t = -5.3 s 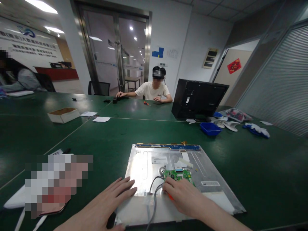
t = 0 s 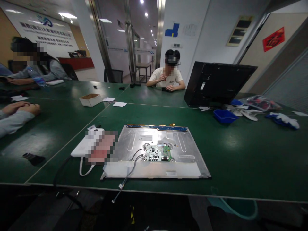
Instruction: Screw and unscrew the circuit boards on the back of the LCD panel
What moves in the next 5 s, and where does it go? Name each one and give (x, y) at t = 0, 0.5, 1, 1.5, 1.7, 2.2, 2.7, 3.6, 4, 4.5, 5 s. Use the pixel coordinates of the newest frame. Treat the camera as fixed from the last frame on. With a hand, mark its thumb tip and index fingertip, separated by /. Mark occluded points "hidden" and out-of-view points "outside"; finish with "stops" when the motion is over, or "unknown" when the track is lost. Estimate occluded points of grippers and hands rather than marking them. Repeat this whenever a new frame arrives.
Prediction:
orange and black screwdriver: hidden hidden (204, 153) (183, 145) (181, 144) (176, 144) (156, 134) (148, 136) (174, 123) (173, 139) (172, 139)

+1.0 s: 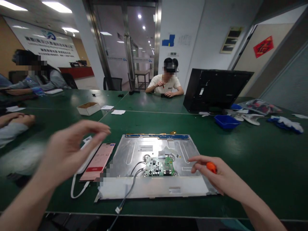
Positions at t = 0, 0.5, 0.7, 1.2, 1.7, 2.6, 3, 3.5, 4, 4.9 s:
orange and black screwdriver: (212, 168) (186, 156) (184, 154) (179, 155) (157, 144) (149, 147) (176, 134) (176, 150) stops
right hand: (195, 165)/(187, 162) (183, 160)/(179, 151) (180, 159)/(177, 152) (179, 155)/(177, 157) (157, 147)/(154, 148) (149, 149)/(147, 149) (169, 125)/(163, 123) (175, 137)/(171, 142) stops

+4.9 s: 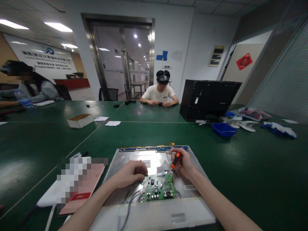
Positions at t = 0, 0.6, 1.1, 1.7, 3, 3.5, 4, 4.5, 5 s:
orange and black screwdriver: (174, 163) (173, 160) (173, 160) (167, 150) (144, 157) stops
right hand: (175, 149)/(171, 154) (176, 148)/(173, 151) (176, 148)/(173, 152) (175, 142)/(173, 147) (142, 158)/(141, 151) (143, 161)/(142, 155) (143, 159)/(140, 154) (145, 159)/(142, 155) (146, 160)/(142, 155)

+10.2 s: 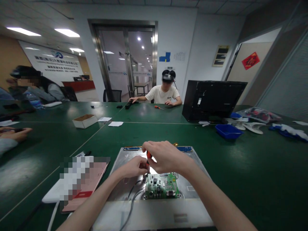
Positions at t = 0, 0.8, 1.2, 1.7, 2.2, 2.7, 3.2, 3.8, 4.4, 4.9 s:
left hand: (146, 173)/(147, 174) (145, 176)/(147, 175) (146, 176)/(147, 175) (146, 176)/(147, 175) (146, 168)/(147, 167) (145, 174)/(147, 174) (144, 175)/(147, 175) (145, 175)/(146, 175) (141, 160)/(144, 159) (145, 173)/(147, 173)

